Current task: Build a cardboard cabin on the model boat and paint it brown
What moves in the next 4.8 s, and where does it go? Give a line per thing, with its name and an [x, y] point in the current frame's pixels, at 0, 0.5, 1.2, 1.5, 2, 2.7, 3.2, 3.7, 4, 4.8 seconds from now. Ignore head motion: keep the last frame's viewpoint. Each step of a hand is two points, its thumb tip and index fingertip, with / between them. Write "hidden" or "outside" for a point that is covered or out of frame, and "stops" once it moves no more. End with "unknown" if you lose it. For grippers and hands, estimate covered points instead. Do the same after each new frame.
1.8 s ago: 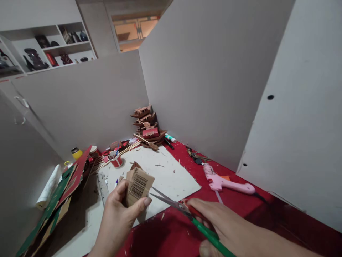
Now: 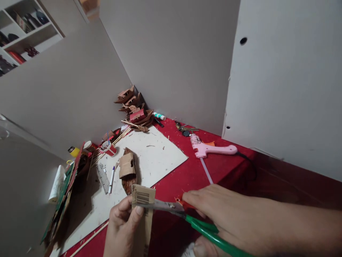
green and orange scissors: [188, 214] [185, 197] [180, 195] [178, 193] [184, 192] [182, 156] [169, 143] [156, 152] stops
cardboard strip with barcode: [143, 220] [150, 206] [152, 214] [149, 214] [143, 216] [100, 202] [97, 208] stops
small corrugated cardboard piece: hidden hidden hidden hidden [153, 178] [153, 178] [157, 159] [136, 182] [132, 184] [140, 190]
left hand: [145, 206]/[146, 202] [148, 188]/[151, 188] [148, 193]/[151, 196] [146, 191]/[148, 191] [153, 189]/[155, 201] [104, 178]/[99, 177] [157, 158]/[155, 155] [138, 179]/[142, 172] [136, 183]/[139, 178] [143, 188]/[147, 188]
right hand: [195, 254]/[201, 224] [187, 219]/[202, 210] [176, 211]/[185, 197] [174, 209]/[187, 198] [182, 204]/[195, 197] [185, 161]/[192, 163] [172, 147]/[179, 146] [158, 155]/[161, 151] [143, 168]/[143, 163] [145, 196]/[146, 200]

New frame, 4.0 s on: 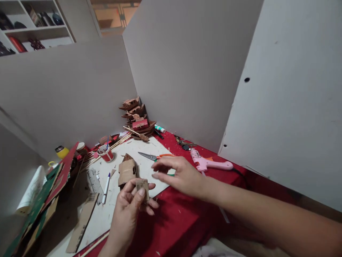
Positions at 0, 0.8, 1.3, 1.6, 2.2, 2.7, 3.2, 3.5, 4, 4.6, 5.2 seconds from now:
small corrugated cardboard piece: [142, 189] [149, 197] [149, 191] [156, 195] [152, 194] [151, 196] [155, 197] [156, 199] [158, 197] [159, 200] [155, 201]
left hand: [146, 188]/[147, 184] [154, 194]/[155, 196] [149, 198]/[150, 187] [149, 204]/[156, 191] [148, 198]/[147, 182] [150, 194]/[146, 182] [155, 196]/[151, 187] [156, 197]/[152, 188] [161, 202]/[156, 186] [165, 207]/[163, 192] [163, 201]/[162, 205]
right hand: [153, 173]/[152, 168] [157, 204]/[157, 208] [161, 195]/[161, 195] [159, 194]/[163, 205] [160, 189]/[162, 198] [157, 194]/[161, 204] [167, 206]/[163, 204] [167, 208]/[164, 208] [169, 205]/[170, 213] [169, 212]/[171, 214] [188, 168]/[189, 170]

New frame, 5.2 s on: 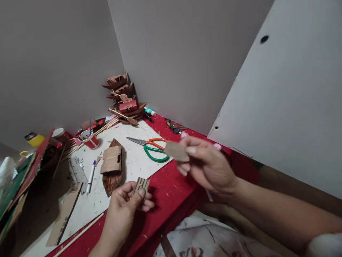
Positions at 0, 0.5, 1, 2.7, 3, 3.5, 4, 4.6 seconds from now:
green and orange scissors: [150, 146] [150, 146] [150, 146] [150, 146] [150, 146] [150, 145] [160, 181] [149, 192]
cardboard strip with barcode: [65, 213] [65, 213] [69, 203] [117, 197] [112, 202] [95, 213] [84, 217] [93, 221]
small corrugated cardboard piece: [142, 188] [143, 184] [143, 178] stops
thin brown paper scrap: [177, 151] [169, 153] [170, 154] [227, 211] hidden hidden hidden hidden
left hand: [149, 189]/[149, 192] [150, 185]/[148, 179] [82, 202]/[72, 192] [124, 195]/[123, 188] [115, 190]/[121, 190] [99, 192]/[110, 194] [90, 194]/[104, 192] [100, 199]/[113, 198]
right hand: [178, 155]/[179, 156] [172, 153]/[178, 154] [173, 153]/[170, 146] [235, 214]/[256, 225] [168, 162]/[166, 159] [155, 153]/[157, 150] [164, 228]/[157, 184] [151, 239]/[147, 193]

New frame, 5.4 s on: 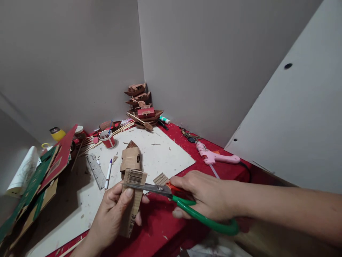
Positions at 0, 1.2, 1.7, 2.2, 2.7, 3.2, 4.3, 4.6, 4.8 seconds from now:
green and orange scissors: [174, 194] [211, 169] [217, 151] [186, 157] [177, 155] stops
cardboard strip with barcode: [131, 203] [120, 194] [70, 215] stops
small corrugated cardboard piece: [161, 180] [161, 180] [161, 180] [162, 184] [154, 180] [161, 182] [174, 186] [172, 184] [175, 180]
left hand: [133, 189]/[141, 197] [133, 181]/[132, 190] [137, 178]/[132, 174] [164, 189]/[160, 185] [161, 182]/[151, 180] [163, 183]/[164, 191] [175, 190]/[179, 192] [170, 195]/[178, 187] [171, 191]/[178, 185]
right hand: [173, 217]/[181, 201] [209, 179]/[224, 181] [214, 158]/[222, 163] [193, 161]/[195, 160] [176, 163]/[172, 158] [170, 181]/[172, 183] [180, 186]/[183, 192] [179, 184]/[178, 188] [181, 181]/[178, 182]

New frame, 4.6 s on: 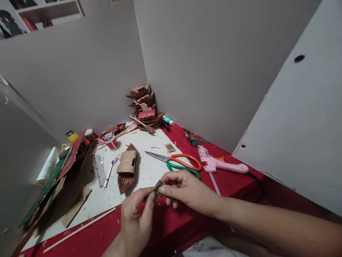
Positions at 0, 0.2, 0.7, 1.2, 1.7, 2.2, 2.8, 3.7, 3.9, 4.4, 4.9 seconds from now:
small corrugated cardboard piece: [157, 189] [160, 186] [154, 179] [148, 181] [156, 186] [156, 185] [156, 163] [157, 183] [157, 187] [134, 181] [128, 179]
pink hot glue gun: [216, 164] [216, 164] [216, 164] [216, 164] [216, 164] [216, 164] [216, 164] [216, 164] [216, 164] [210, 159] [215, 141]
left hand: [152, 200]/[161, 193] [154, 196]/[161, 191] [149, 181]/[147, 173] [146, 178]/[143, 172] [151, 179]/[151, 173] [153, 182]/[150, 182] [136, 176]/[133, 180] unknown
right hand: [156, 191]/[160, 194] [157, 189]/[161, 188] [164, 179]/[160, 183] [156, 177]/[154, 176] [158, 182]/[160, 184] [157, 180]/[157, 181] [154, 161]/[158, 161] [156, 181]/[157, 174] [174, 187]/[167, 175] [227, 166]/[210, 155] [202, 149]/[190, 141]

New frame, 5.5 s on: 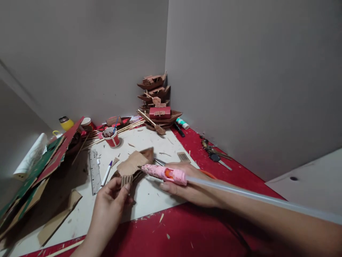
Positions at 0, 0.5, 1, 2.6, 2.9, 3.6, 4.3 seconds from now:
small corrugated cardboard piece: [127, 181] [126, 187] [129, 188] [137, 184] [144, 192] [142, 184] [143, 182]
model boat with plain cardboard cabin: [133, 166] [140, 172] [140, 172] [140, 172] [140, 172] [141, 175] [145, 174]
pink hot glue gun: [167, 174] [173, 196] [169, 205] [208, 169] [211, 173] stops
left hand: [132, 184]/[130, 187] [129, 189]/[130, 192] [131, 190]/[132, 190] [131, 189]/[132, 186] [141, 187]/[139, 187] [126, 179]/[114, 165] [134, 176]/[129, 166]
right hand: [161, 186]/[145, 167] [162, 204]/[170, 200] [164, 217]/[175, 210] [211, 172]/[210, 168] unknown

